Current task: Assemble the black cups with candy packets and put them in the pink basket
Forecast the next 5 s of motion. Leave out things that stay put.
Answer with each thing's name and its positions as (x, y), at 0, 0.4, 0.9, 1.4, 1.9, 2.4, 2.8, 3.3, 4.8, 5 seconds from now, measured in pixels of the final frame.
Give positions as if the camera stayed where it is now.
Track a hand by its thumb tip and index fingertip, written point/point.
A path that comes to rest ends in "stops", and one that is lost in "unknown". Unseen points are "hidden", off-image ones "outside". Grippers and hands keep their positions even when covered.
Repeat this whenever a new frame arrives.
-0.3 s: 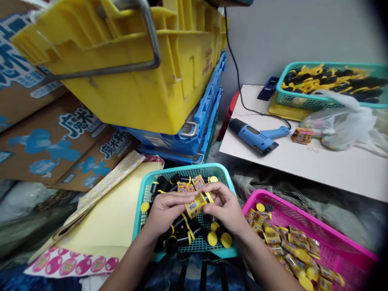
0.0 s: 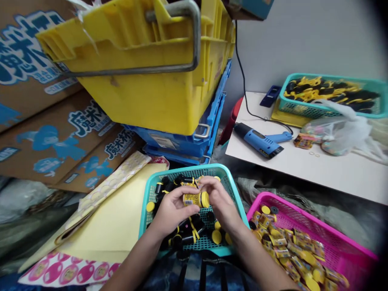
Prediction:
black cup with yellow lid and printed sleeve: (196, 200) (165, 203) (158, 204) (179, 200) (200, 205) (196, 202) (193, 201) (272, 217) hidden hidden
left hand: (201, 209)/(197, 194) (173, 210)/(175, 198) (164, 214)/(168, 199) (184, 209)/(186, 195) (196, 203)/(200, 198) (202, 211)/(200, 199) (203, 213)/(202, 198) (202, 206)/(204, 195) (175, 188)/(177, 184) (173, 187)/(176, 185)
right hand: (210, 197)/(198, 187) (171, 199)/(167, 191) (161, 204)/(163, 196) (186, 196)/(183, 191) (211, 200)/(199, 191) (209, 202)/(202, 197) (204, 201)/(197, 191) (266, 224)/(271, 216) (190, 202)/(198, 205) (202, 227)/(201, 216)

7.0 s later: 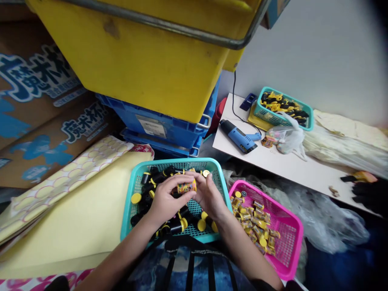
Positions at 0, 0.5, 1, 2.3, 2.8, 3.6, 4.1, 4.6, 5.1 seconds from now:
black cup with yellow lid: (215, 224) (215, 224) (215, 224) (215, 224) (198, 219) (200, 181) (204, 182) (202, 184) (195, 186)
orange printed candy sleeve: hidden (179, 181) (182, 181) (177, 174) (180, 177) (184, 179) (187, 179) (187, 183) (183, 184)
left hand: (194, 191)/(195, 181) (177, 175)/(172, 176) (180, 181)/(178, 179) (178, 175)/(173, 163) (178, 175)/(178, 170) (181, 185)/(185, 179) (182, 186)/(187, 178) (182, 188)/(188, 180) (180, 179)/(184, 172)
right hand: (204, 173)/(183, 176) (251, 198)/(251, 195) (211, 179)/(208, 177) (182, 166)/(184, 177) (196, 227)/(194, 217) (207, 183)/(206, 168) (212, 181)/(210, 170) (207, 179)/(204, 172) (201, 186)/(202, 178)

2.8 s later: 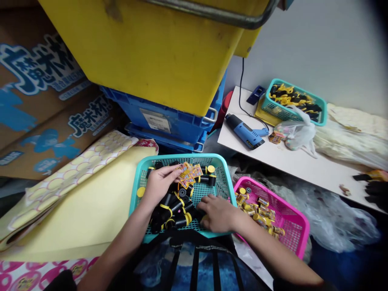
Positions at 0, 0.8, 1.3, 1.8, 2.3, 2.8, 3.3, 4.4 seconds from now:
black cup with yellow lid: (202, 214) (206, 176) (210, 177) (207, 179) (201, 181) (199, 181) (202, 175) (206, 174)
orange printed candy sleeve: (185, 172) (189, 174) (192, 174) (192, 177) (188, 179) (186, 175) (184, 173) (195, 174)
left hand: (183, 170)/(183, 165) (186, 180)/(190, 174) (187, 181)/(192, 174) (188, 183)/(193, 175) (185, 174)/(189, 167) (184, 169)/(187, 164) (193, 178)/(190, 168) (203, 181)/(196, 169)
right hand: (200, 221)/(198, 211) (213, 179)/(212, 163) (218, 177)/(216, 165) (213, 174)/(210, 167) (206, 181)/(207, 173) (204, 181)/(204, 173) (205, 174)/(208, 172) (210, 179)/(200, 167)

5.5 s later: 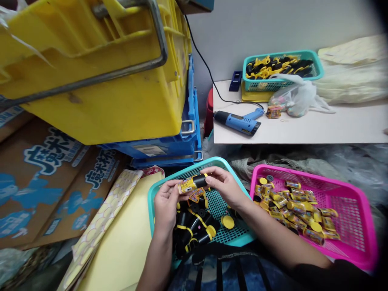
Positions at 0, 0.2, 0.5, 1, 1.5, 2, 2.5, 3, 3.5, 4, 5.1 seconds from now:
black cup with yellow lid: (199, 181) (199, 183) (197, 185) (196, 189) (196, 189) (191, 193) (188, 193) (278, 188) hidden hidden hidden
orange printed candy sleeve: (187, 187) (188, 190) (183, 193) (184, 194) (184, 193) (188, 194) (184, 194) hidden hidden hidden hidden
black cup with yellow lid: hidden hidden hidden hidden hidden hidden hidden (228, 224) (223, 215) (224, 204) (207, 194)
left hand: (181, 184)/(180, 182) (184, 188)/(182, 181) (177, 188)/(178, 187) (177, 188)/(178, 186) (181, 188)/(181, 188) (197, 197)/(189, 187) (190, 196)/(189, 187) (201, 192)/(202, 182) (196, 194)/(197, 189) (189, 186)/(194, 188) (195, 189)/(185, 176)
right hand: (204, 179)/(201, 173) (203, 182)/(200, 176) (203, 181)/(199, 177) (199, 185)/(197, 183) (200, 190)/(198, 182) (200, 187)/(190, 181) (204, 186)/(189, 182) (266, 193)/(265, 178) (222, 217)/(218, 215) (224, 200)/(220, 200) (197, 184)/(201, 190)

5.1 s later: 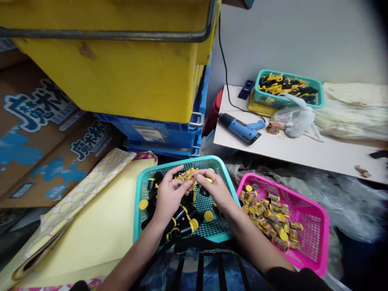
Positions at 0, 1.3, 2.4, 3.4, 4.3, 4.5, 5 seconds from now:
black cup with yellow lid: (206, 186) (203, 182) (197, 194) hidden hidden hidden hidden
orange printed candy sleeve: (189, 176) (192, 184) (192, 194) hidden hidden hidden hidden
black cup with yellow lid: (229, 214) (229, 214) hidden (218, 212) (219, 181) (203, 180) (178, 181)
orange printed candy sleeve: hidden hidden hidden (187, 182) (186, 178) (189, 181) (172, 181)
left hand: (192, 180)/(183, 166) (189, 185)/(190, 180) (202, 201)/(198, 189) (186, 179)/(189, 178) (181, 174)/(180, 167) (189, 183)/(187, 166) (167, 179)/(169, 177)
right hand: (196, 175)/(197, 182) (206, 180)/(203, 175) (199, 193)/(195, 184) (218, 214)/(219, 212) (215, 176)/(211, 175) (191, 181)/(189, 180) (182, 171)/(183, 173)

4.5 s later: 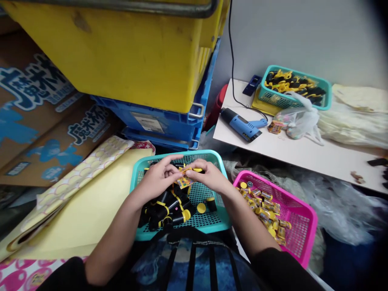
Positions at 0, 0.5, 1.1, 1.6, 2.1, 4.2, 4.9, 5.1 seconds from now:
black cup with yellow lid: (198, 171) (184, 170) (164, 170) (150, 175) (142, 177) hidden hidden hidden
orange printed candy sleeve: (184, 172) (167, 170) (141, 175) (137, 176) (130, 177) hidden hidden hidden
orange printed candy sleeve: hidden hidden hidden hidden hidden (189, 166) (180, 162) (177, 166)
left hand: (184, 174)/(183, 157) (162, 168)/(164, 167) (138, 169)/(147, 167) (139, 178)/(142, 168) (139, 181)/(137, 172) (166, 243)/(157, 256) (181, 161)/(177, 155) (173, 160)/(171, 159)
right hand: (186, 172)/(184, 171) (178, 162)/(179, 163) (155, 169)/(160, 163) (145, 179)/(147, 168) (137, 169)/(136, 169) (198, 163)/(196, 164) (183, 158)/(190, 169) (181, 155)/(190, 167)

